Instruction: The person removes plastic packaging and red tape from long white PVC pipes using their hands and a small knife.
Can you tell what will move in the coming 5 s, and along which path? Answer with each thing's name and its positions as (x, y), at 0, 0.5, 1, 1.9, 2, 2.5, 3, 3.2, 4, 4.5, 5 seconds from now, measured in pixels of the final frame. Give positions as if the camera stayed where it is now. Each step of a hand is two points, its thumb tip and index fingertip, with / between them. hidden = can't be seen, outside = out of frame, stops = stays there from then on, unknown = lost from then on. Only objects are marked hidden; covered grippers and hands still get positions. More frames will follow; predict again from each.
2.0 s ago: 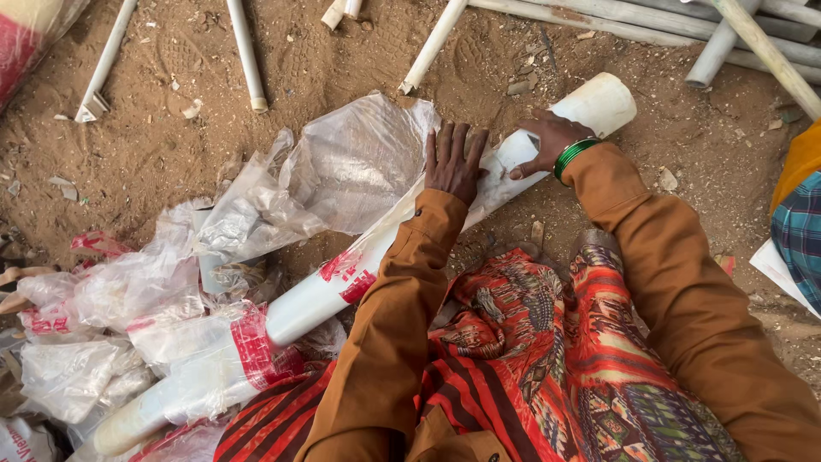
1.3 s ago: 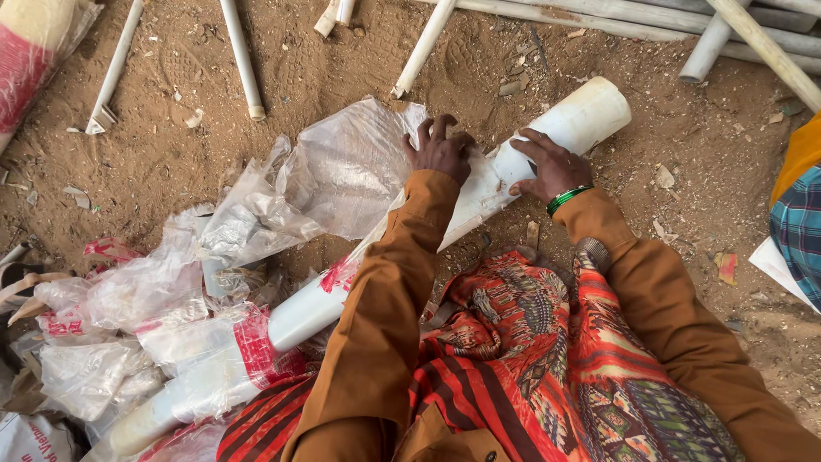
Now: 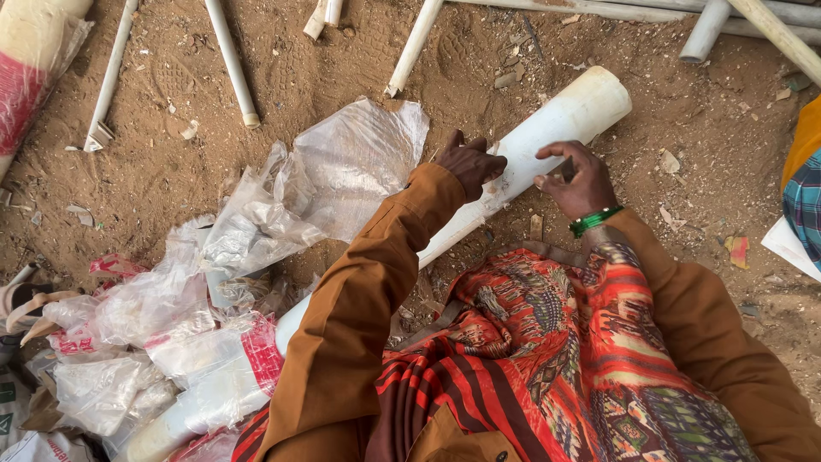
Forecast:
long white PVC pipe: (382, 263) (380, 268) (390, 262) (376, 251) (372, 255) (315, 308) (293, 331) (298, 323) (289, 332) (305, 316) (288, 332)
clear plastic wrap with red tape: (436, 218) (430, 222) (420, 222) (426, 202) (425, 197) (358, 249) (368, 252) (382, 226) (368, 235) (360, 189) (348, 238)
left hand: (476, 178)/(491, 179) (476, 159)/(484, 157) (421, 229)/(392, 191) (402, 253)/(391, 241) (398, 267)/(382, 244) (347, 294)/(311, 276) (350, 304)/(308, 280) (346, 307)/(305, 283) (376, 267)/(321, 265) (371, 261)/(318, 256) (372, 257)/(321, 252)
right hand: (533, 178)/(540, 157) (496, 228)/(502, 209) (467, 217)/(451, 178) (440, 228)/(422, 202) (444, 238)/(444, 222) (366, 273)/(351, 268) (331, 281)/(326, 282) (320, 250)/(325, 238) (345, 267)/(346, 249) (331, 214)/(328, 179) (326, 260)/(332, 242)

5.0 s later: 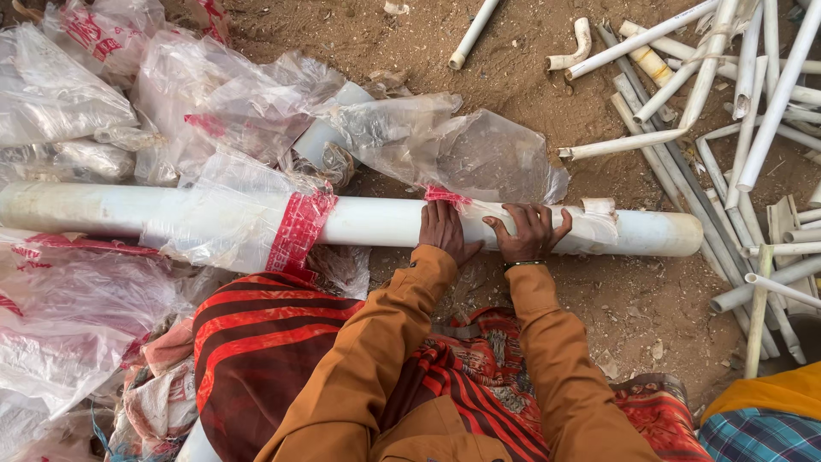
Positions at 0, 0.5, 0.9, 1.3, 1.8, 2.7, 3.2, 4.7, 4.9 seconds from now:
long white PVC pipe: (359, 221) (367, 209) (379, 221) (338, 242) (341, 230) (325, 243) (338, 242) (498, 241) (518, 237)
clear plastic wrap with red tape: (526, 218) (525, 179) (527, 172) (516, 223) (513, 227) (495, 223) (515, 246) (557, 206) (586, 209)
left hand: (484, 240)/(445, 197) (489, 238)/(453, 191) (488, 252)/(459, 208) (452, 271)/(439, 243) (420, 242)/(412, 213) (423, 273)/(406, 230) (437, 233)/(423, 224) (584, 216)/(580, 206) (625, 240)/(640, 210)
right hand: (491, 213)/(510, 207) (510, 151)/(531, 168) (509, 140)/(526, 151) (521, 198)/(534, 211) (427, 214)/(451, 173) (479, 198)/(491, 156) (573, 279)/(584, 272) (575, 274)/(600, 254) (643, 264)/(642, 260)

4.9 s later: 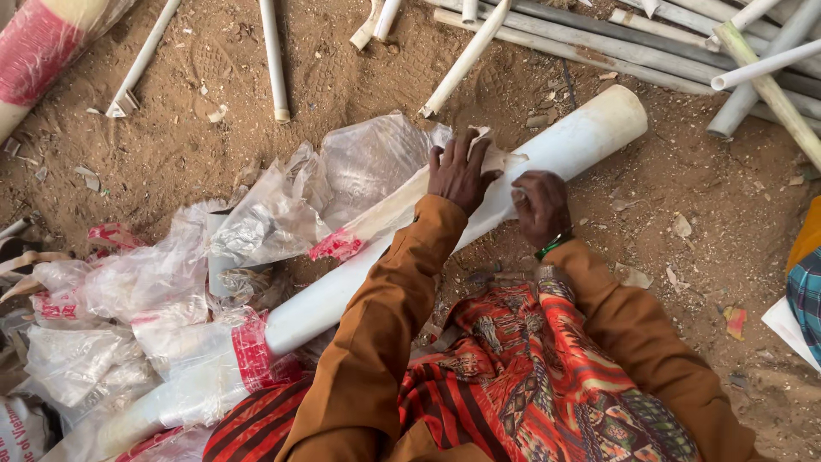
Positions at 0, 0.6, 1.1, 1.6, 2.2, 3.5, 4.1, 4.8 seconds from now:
long white PVC pipe: (378, 269) (392, 261) (398, 270) (406, 252) (398, 249) (399, 247) (376, 270) (349, 292)
clear plastic wrap with red tape: (410, 199) (411, 212) (433, 201) (437, 201) (404, 191) (395, 186) (402, 219) (378, 196)
left hand: (493, 171)/(479, 136) (488, 160)/(486, 159) (444, 130)/(436, 126) (446, 249)/(427, 184) (381, 243)/(363, 216) (373, 195)/(361, 191) (354, 303)/(301, 276) (356, 315)/(314, 294)
right hand: (514, 189)/(514, 182) (518, 153)/(524, 156) (540, 183)/(536, 180) (459, 187)/(463, 169) (495, 240)/(499, 222) (385, 298)/(383, 259) (376, 266)/(369, 254) (348, 234)/(348, 226)

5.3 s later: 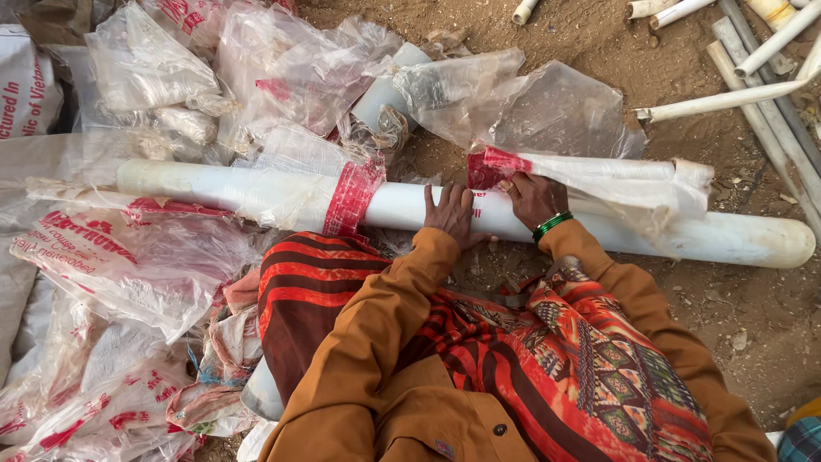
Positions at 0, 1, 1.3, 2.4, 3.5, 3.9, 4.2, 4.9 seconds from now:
long white PVC pipe: (455, 209) (435, 213) (434, 209) (426, 213) (434, 207) (436, 208) (460, 209) (486, 207)
clear plastic wrap with red tape: (590, 182) (623, 195) (638, 184) (610, 179) (623, 178) stops
left hand: (492, 241)/(465, 194) (484, 244)/(475, 205) (490, 244)/(477, 202) (504, 206)/(502, 189) (472, 240)/(470, 184) (472, 241)/(469, 185) (474, 242)/(468, 185) (488, 230)/(479, 189)
right hand: (506, 182)/(517, 181) (621, 213)/(624, 220) (637, 213)/(637, 221) (568, 210)/(573, 174) (499, 183)/(508, 180) (501, 209)/(502, 196) (502, 181)/(507, 182) (527, 220)/(534, 227)

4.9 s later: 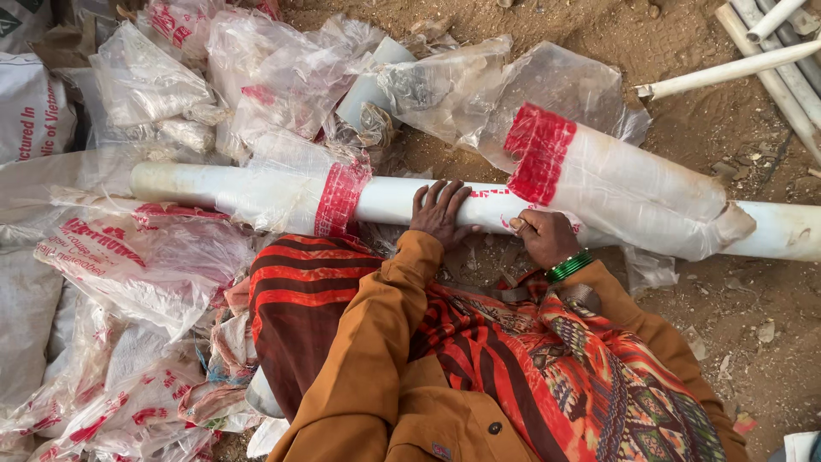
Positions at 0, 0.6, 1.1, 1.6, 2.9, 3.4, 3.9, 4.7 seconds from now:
long white PVC pipe: (475, 205) (494, 213) (511, 211) (509, 206) (380, 210) (360, 233) (365, 244) (390, 247)
clear plastic wrap with red tape: (622, 184) (631, 188) (639, 191) (662, 206) outside (670, 181) (677, 195) outside
left hand: (478, 229)/(466, 187) (536, 225)/(506, 202) (531, 197)/(523, 189) (529, 189)/(521, 189) (510, 232)/(502, 190) (392, 234)/(383, 210) (367, 234)/(363, 219) (383, 246)/(381, 231)
right hand: (515, 217)/(523, 223) (597, 204)/(638, 182) (596, 202)/(594, 188) (672, 239)/(684, 221) outside (785, 196)/(794, 178) (747, 219)/(796, 188) (761, 249)/outside

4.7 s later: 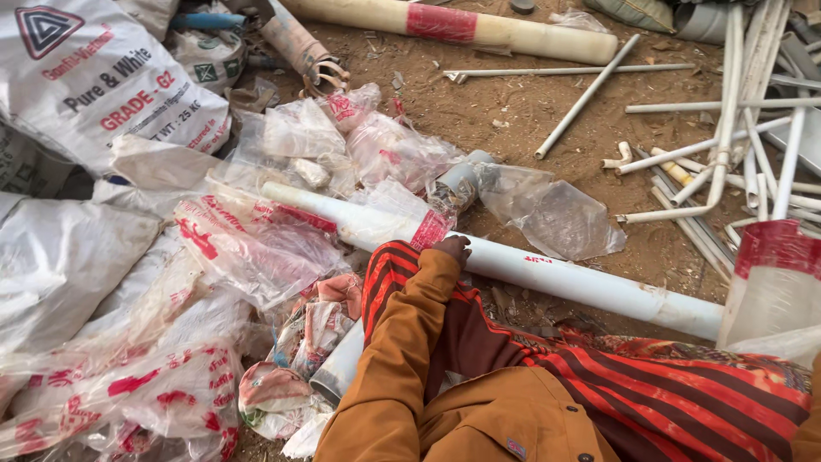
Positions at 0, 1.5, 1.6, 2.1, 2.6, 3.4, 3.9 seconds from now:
long white PVC pipe: (472, 254) (528, 251) (534, 251) (540, 242) (500, 249) (470, 252) (463, 247)
clear plastic wrap with red tape: (774, 289) (324, 118) stops
left hand: (470, 250)/(466, 242) (485, 247)/(481, 246) (486, 246)/(483, 245) (493, 253)/(493, 248) (496, 275)/(507, 251) (503, 286)/(506, 247) (501, 288)/(506, 246)
right hand: (742, 258)/(780, 248) outside outside outside (778, 224)/(787, 214) (643, 290)/(646, 295) (529, 253)/(532, 260)

